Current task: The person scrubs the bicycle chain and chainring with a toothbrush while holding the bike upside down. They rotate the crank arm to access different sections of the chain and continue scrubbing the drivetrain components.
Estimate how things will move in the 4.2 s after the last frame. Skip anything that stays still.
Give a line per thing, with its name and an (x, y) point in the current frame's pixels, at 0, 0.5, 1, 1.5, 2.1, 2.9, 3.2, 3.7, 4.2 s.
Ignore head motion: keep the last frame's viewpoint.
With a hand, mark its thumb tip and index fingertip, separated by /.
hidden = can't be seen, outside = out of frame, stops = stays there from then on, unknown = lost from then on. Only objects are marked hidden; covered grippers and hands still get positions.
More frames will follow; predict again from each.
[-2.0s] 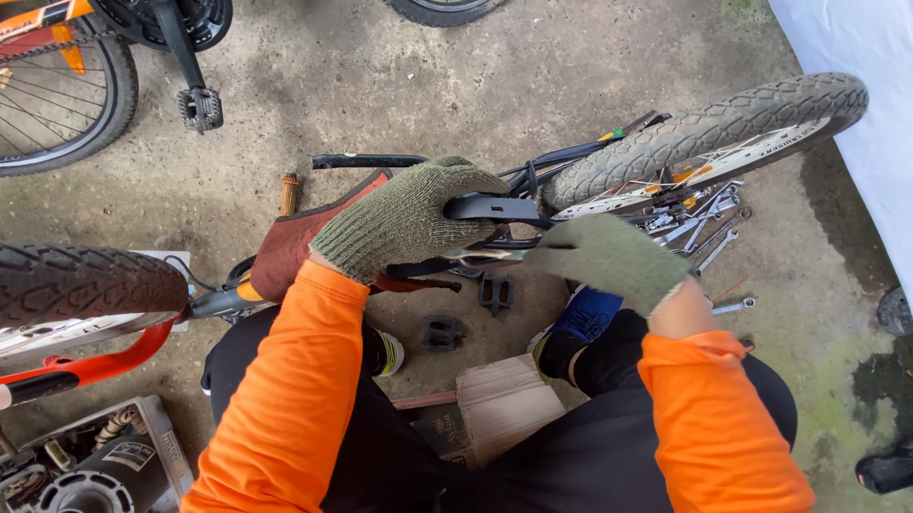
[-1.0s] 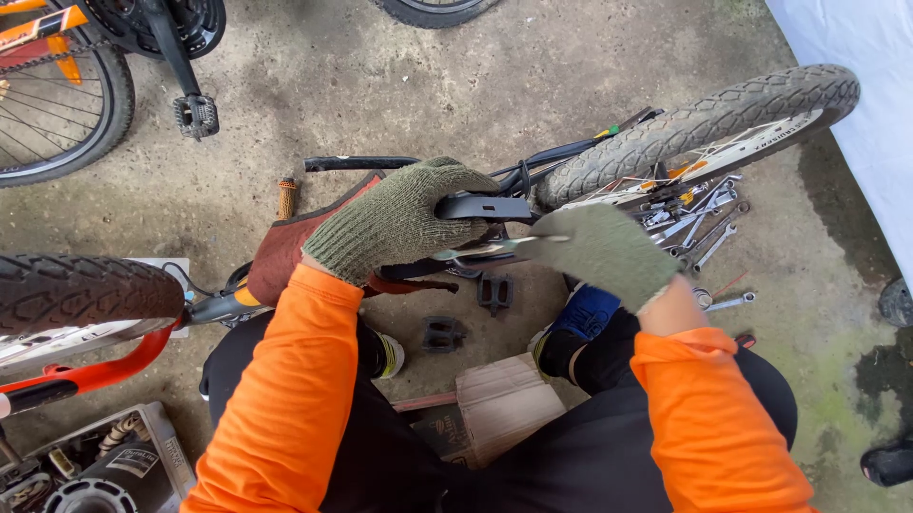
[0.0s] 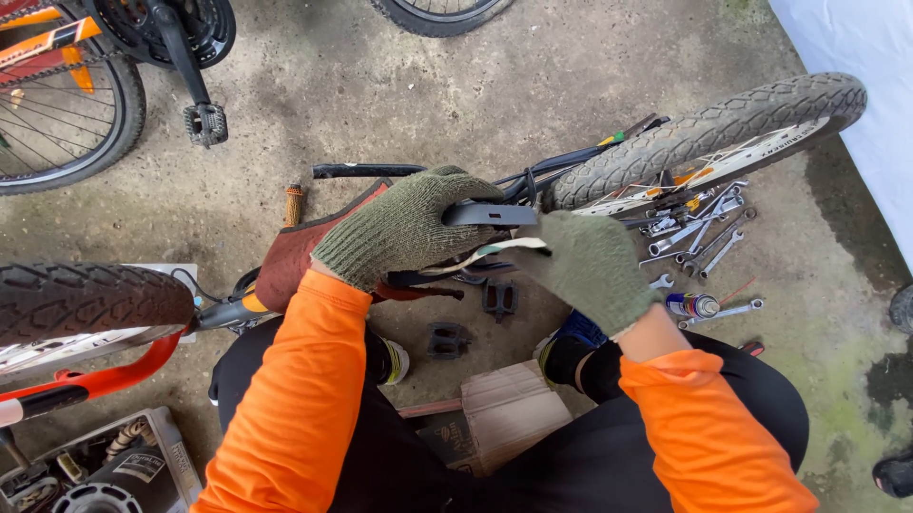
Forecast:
white and green toothbrush: (488, 249) (481, 252) (492, 249) (500, 237) (507, 243) (512, 238) (503, 242) (510, 237) (514, 238)
black crankset (chainring with pedal-less crank arms): (465, 234) (466, 231) (470, 235) (474, 228) (477, 252) (461, 255) stops
left hand: (482, 233)/(496, 193) (479, 239)/(496, 195) (487, 235)/(490, 194) (434, 229)/(436, 179) (433, 246)/(442, 206) (428, 226)/(449, 193) (431, 230)/(453, 199) stops
right hand: (510, 252)/(534, 239) (501, 255)/(534, 248) (512, 255)/(543, 240) (530, 247)/(542, 228) (540, 254)/(548, 231) (542, 250)/(551, 224) (537, 251)/(550, 227) (541, 247)/(551, 226) (546, 248)/(562, 228)

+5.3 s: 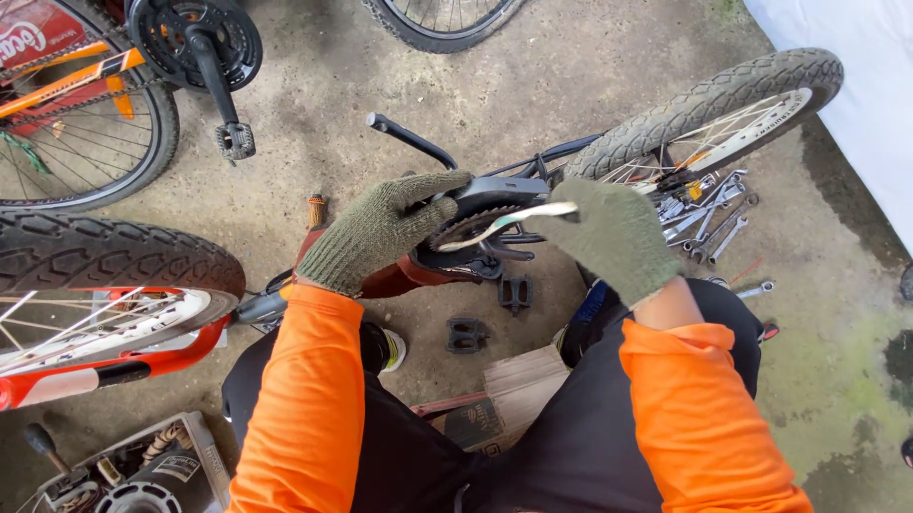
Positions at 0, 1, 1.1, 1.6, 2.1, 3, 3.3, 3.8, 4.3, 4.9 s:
white and green toothbrush: (506, 219) (532, 210) (553, 205) (534, 217) (541, 214) (554, 206) (544, 211) (554, 199) stops
left hand: (447, 207)/(467, 181) (458, 229)/(461, 194) (459, 229)/(461, 192) (454, 233)/(461, 190) (453, 233)/(460, 193) (454, 236)/(461, 197) (457, 233)/(460, 199) (455, 232)/(462, 190) stops
right hand: (541, 223)/(556, 210) (559, 215)/(575, 198) (579, 214)/(594, 195) (541, 225)/(562, 205) (544, 222)/(565, 208) (560, 213)/(580, 199) (547, 219)/(565, 203) (562, 208)/(584, 191) (574, 207)/(596, 177) (581, 203)/(599, 181)

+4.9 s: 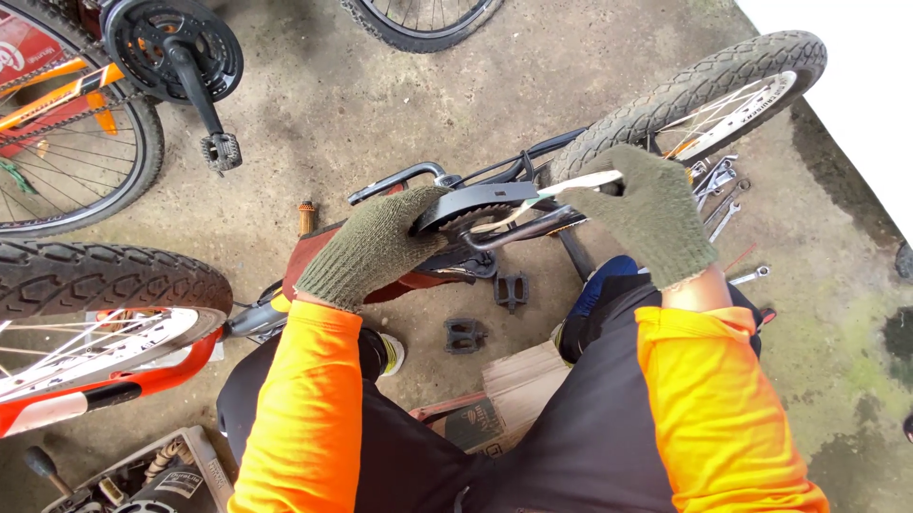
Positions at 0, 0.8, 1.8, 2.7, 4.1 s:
white and green toothbrush: (542, 195) (523, 204) (536, 203) (512, 208) (490, 213)
left hand: (439, 241)/(448, 193) (451, 202)/(466, 173) (464, 178)/(473, 171) stops
right hand: (566, 198)/(583, 175) (550, 208)/(574, 191) (549, 201)/(594, 188) (543, 210)/(564, 185) (524, 212)/(545, 189)

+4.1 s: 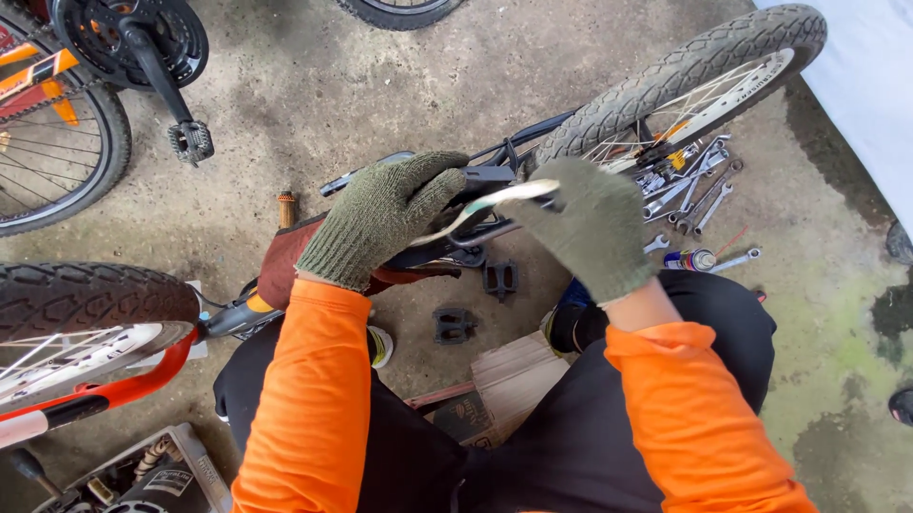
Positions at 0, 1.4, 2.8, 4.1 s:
white and green toothbrush: (479, 205) (496, 199) (510, 190) (467, 225)
left hand: (454, 172)/(465, 161) (450, 176)/(456, 169) (457, 182)/(460, 169) (424, 225)/(425, 185)
right hand: (514, 203)/(537, 179) (524, 198)/(548, 169) (540, 195)/(568, 172) (491, 221)/(519, 199)

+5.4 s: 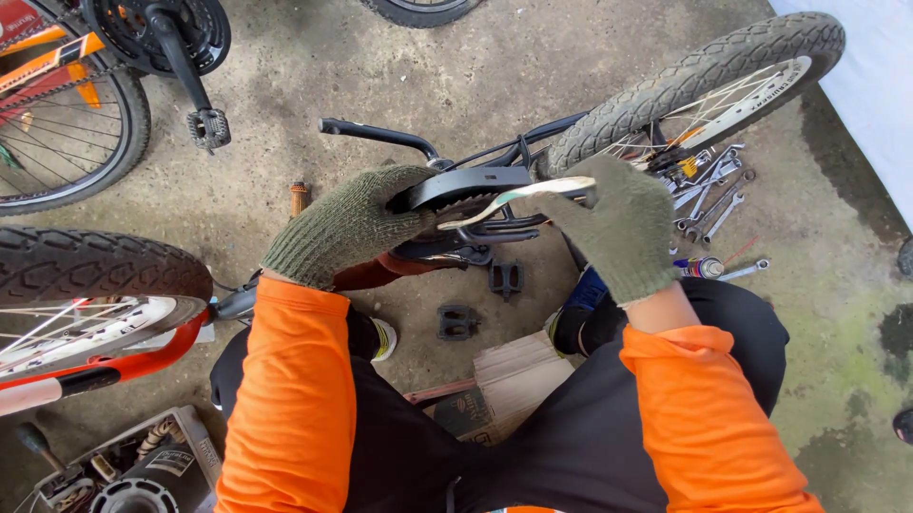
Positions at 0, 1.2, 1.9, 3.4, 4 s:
white and green toothbrush: (509, 195) (481, 208) (517, 186) (482, 211) (504, 201)
right hand: (538, 198)/(566, 179) (510, 208)/(538, 184) (544, 192)/(578, 167) (509, 213)/(542, 193) (532, 206)/(559, 187)

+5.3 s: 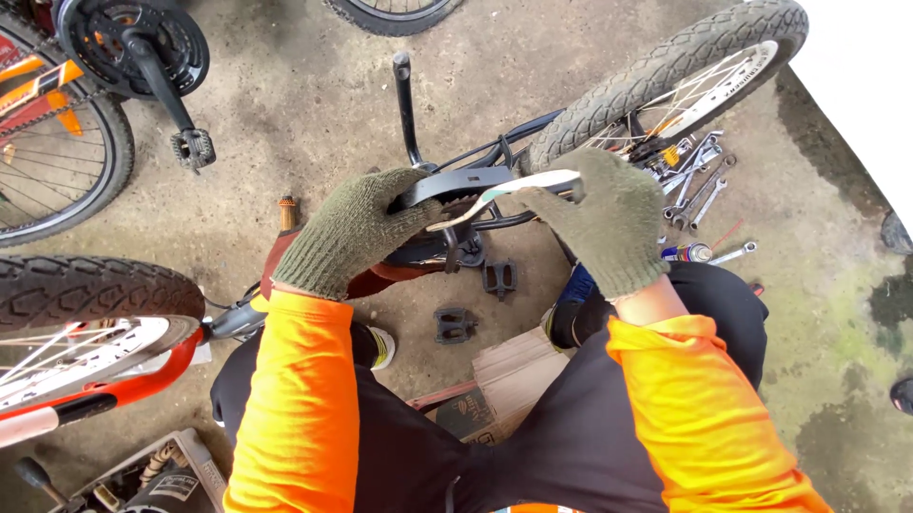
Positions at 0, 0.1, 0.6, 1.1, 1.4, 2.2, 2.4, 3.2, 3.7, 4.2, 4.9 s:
white and green toothbrush: (496, 192) (503, 191) (486, 198) (482, 204) (514, 187) (484, 202) (494, 187) (513, 184) (526, 178) stops
left hand: (433, 209)/(434, 179) (432, 210)/(432, 180) (436, 205)/(437, 174) (442, 200)/(445, 173) (440, 193)/(450, 159) (441, 193)/(454, 170) (442, 194)/(452, 169) (433, 210)/(450, 161) (427, 226)/(448, 161) (430, 211)/(451, 160) (428, 223)/(448, 167)
right hand: (519, 200)/(550, 169) (525, 194)/(566, 173) (511, 203)/(541, 180) (511, 208)/(536, 182) (541, 190)/(574, 169) (514, 202)/(544, 178) (525, 188)/(552, 170) (533, 184)/(576, 165) (552, 186)/(595, 173) (544, 188)/(582, 166) (544, 183)/(601, 178)

